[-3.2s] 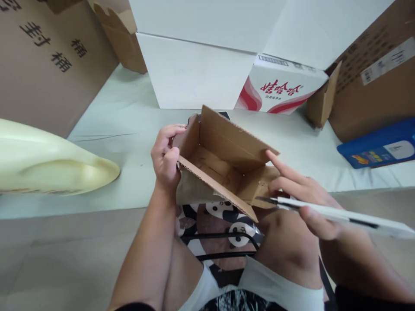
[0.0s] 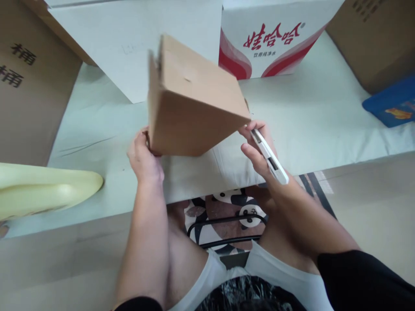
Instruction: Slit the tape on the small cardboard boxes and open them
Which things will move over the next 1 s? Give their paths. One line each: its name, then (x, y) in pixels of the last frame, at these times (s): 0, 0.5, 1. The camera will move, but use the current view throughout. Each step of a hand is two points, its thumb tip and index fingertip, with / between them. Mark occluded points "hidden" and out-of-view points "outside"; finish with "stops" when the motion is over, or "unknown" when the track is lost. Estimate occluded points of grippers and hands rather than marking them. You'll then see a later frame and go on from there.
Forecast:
small brown cardboard box: (193, 102) (226, 129) (231, 155)
white utility knife: (267, 154) (303, 171) (275, 170)
left hand: (140, 129)/(152, 131) (193, 146)/(210, 162) (196, 150)/(194, 154)
right hand: (240, 147)/(244, 133) (256, 165)/(272, 141) (240, 154)/(242, 144)

